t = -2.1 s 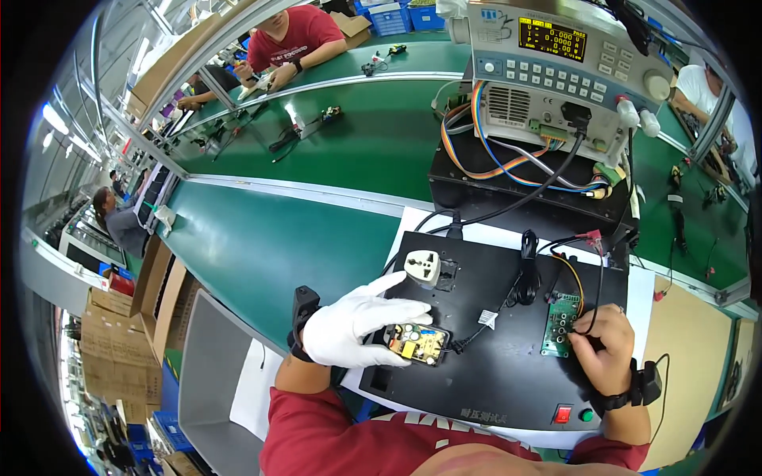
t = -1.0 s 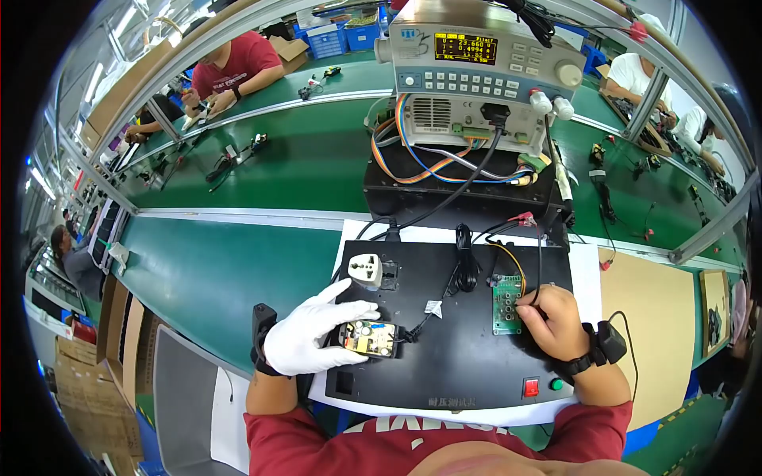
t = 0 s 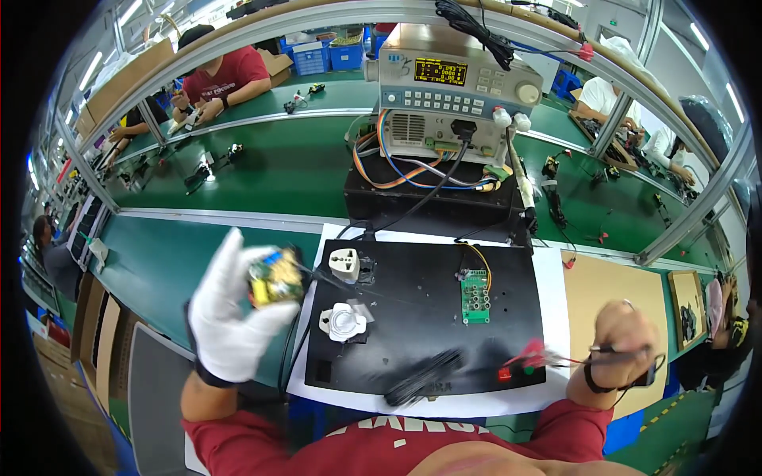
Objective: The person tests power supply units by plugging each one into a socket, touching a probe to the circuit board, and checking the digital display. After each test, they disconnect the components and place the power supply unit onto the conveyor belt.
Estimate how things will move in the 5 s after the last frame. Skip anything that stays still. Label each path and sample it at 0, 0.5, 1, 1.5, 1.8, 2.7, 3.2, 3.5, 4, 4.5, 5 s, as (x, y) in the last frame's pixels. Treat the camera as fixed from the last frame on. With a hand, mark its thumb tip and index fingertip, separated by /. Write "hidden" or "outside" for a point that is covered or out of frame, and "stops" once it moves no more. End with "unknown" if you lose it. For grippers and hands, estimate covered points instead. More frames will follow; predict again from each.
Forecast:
open power supply unit with black cable: (274, 277) (227, 161) (242, 155) (242, 155) (242, 155) (242, 155) hidden hidden hidden hidden hidden
open power supply unit with black cable: (550, 168) (550, 168) (542, 167) (564, 218) (552, 258) (443, 344) (285, 249) (275, 244) (338, 298) (327, 304) (335, 316)
left hand: (290, 305)/(242, 231) (238, 166)/(223, 171) (314, 187)/(311, 170) (326, 187)/(321, 165) (442, 286)/(464, 244) (428, 360)/(452, 314) (305, 286)/(265, 218) (288, 267)/(250, 220) (344, 322)/(320, 261) (328, 317)/(308, 270) (332, 336)/(313, 281)
right hand: (626, 347)/(608, 345) (574, 199)/(569, 179) (570, 225)/(570, 213) (562, 228)/(576, 222) (550, 281)/(569, 255) (594, 260)/(594, 247) (592, 240)/(596, 236) (565, 252)/(569, 266) (508, 285)/(494, 275) (512, 280)/(502, 263) (512, 279)/(503, 266)

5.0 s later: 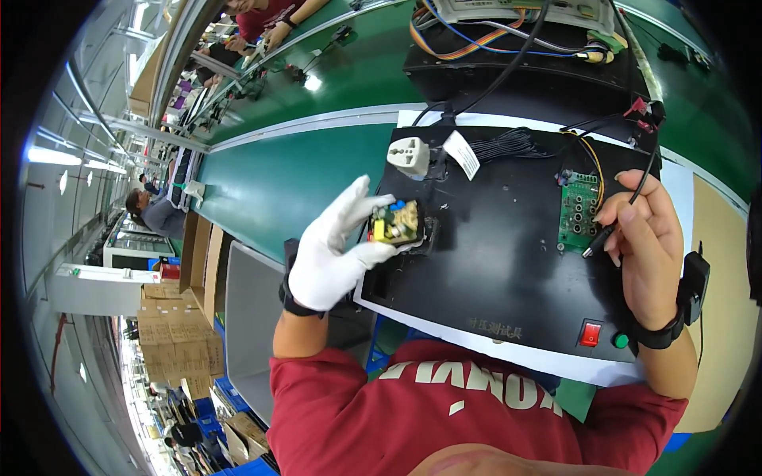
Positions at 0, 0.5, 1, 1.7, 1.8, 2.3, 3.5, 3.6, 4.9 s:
open power supply unit with black cable: (396, 223) (477, 210) (382, 138) (291, 177) (299, 198) (291, 210) (246, 307) (156, 293) hidden
left hand: (386, 249)/(365, 183) (384, 267)/(389, 195) (390, 264)/(399, 199) (394, 265)/(407, 204) (396, 266)/(409, 205) (401, 261)/(412, 211) (385, 293)/(350, 221) (334, 257)/(306, 211) (394, 107)/(393, 109)
right hand: (630, 204)/(619, 178) (619, 201)/(622, 193) (604, 233)/(607, 220) (606, 223)/(650, 150) (624, 225)/(618, 178) (605, 219)/(611, 222) unknown

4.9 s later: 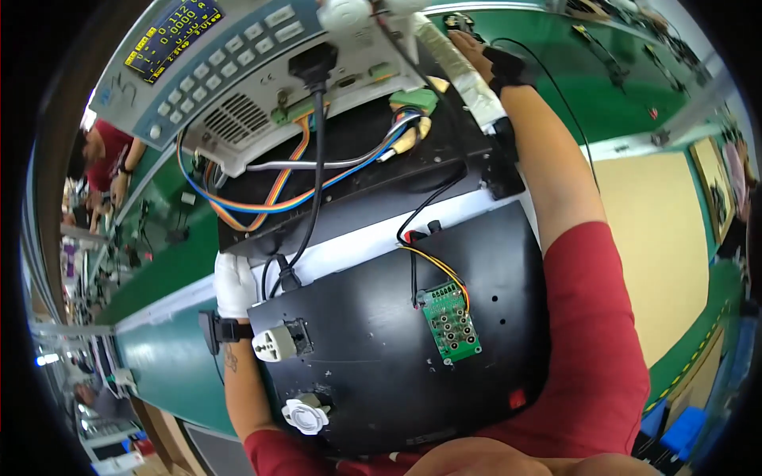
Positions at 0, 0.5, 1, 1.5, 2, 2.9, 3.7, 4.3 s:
open power supply unit with black cable: (458, 24) (483, 48) (587, 51) (614, 76) (600, 88) (600, 86) (593, 297) outside
flat bar wrapped in pale tape: (462, 77) (462, 77) (462, 77) (462, 77) (491, 56) (468, 84) stops
left hand: (241, 256)/(241, 258) (253, 259)/(248, 240) (252, 254)/(253, 242) (252, 254)/(253, 252) (253, 252)/(253, 249) (252, 249)/(254, 242) (274, 333)/(269, 294) (438, 432)/(462, 392)
right hand: (447, 55)/(444, 33) (497, 64)/(505, 49) (575, 36)/(575, 44) (580, 67)/(611, 69) (498, 90)/(495, 96) (603, 82)/(601, 83) (610, 223)/(616, 191) (501, 394)/(483, 422)

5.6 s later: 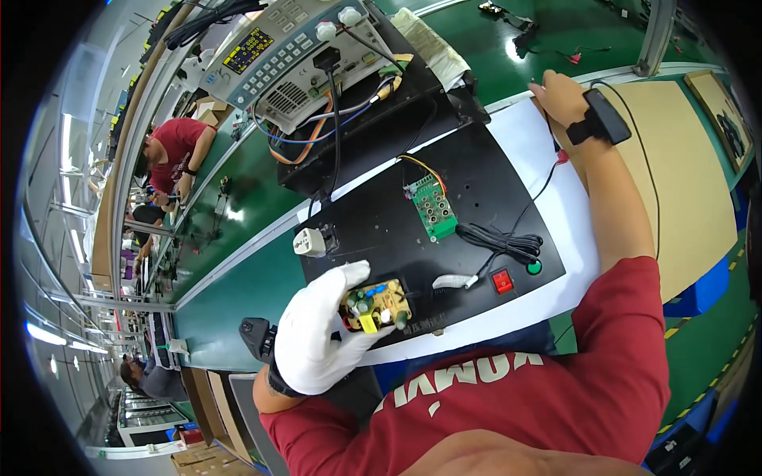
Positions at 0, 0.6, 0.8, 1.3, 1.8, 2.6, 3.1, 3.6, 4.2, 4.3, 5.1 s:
open power supply unit with black cable: (376, 307) (214, 242) (264, 257) (302, 290) (321, 294) (323, 303) (323, 311) (331, 299) stops
left hand: (383, 326)/(351, 265) (231, 255)/(193, 234) (268, 269)/(238, 247) (297, 298)/(288, 266) (333, 311)/(300, 274) (336, 325)/(301, 278) (331, 330)/(298, 284) (337, 321)/(323, 276) (341, 317)/(313, 274) (342, 318)/(313, 274) (335, 314)/(325, 278)
right hand: (538, 90)/(548, 89) (570, 65)/(572, 63) (531, 112)/(547, 115) (427, 187)/(447, 200) (425, 177)/(449, 184) (448, 186)/(464, 183) (454, 210)/(463, 193) (441, 202)/(458, 194) (440, 206)/(457, 191) (441, 204)/(454, 191) (450, 185)/(462, 184)

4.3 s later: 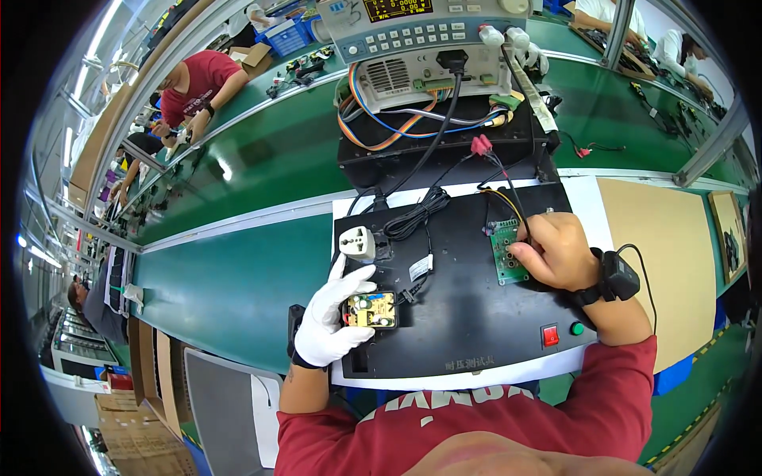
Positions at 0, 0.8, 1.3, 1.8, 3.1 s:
open power supply unit with black cable: (370, 311) (365, 309) (333, 297) (151, 224) hidden
left hand: (375, 333)/(362, 279) (370, 328)/(362, 284) (349, 318)/(290, 264) (163, 242)/(141, 224) (339, 143)/(341, 134)
right hand: (515, 248)/(530, 241) (541, 238)/(546, 239) (718, 290)/(690, 270) (499, 117)/(495, 145) (637, 236)/(644, 228)

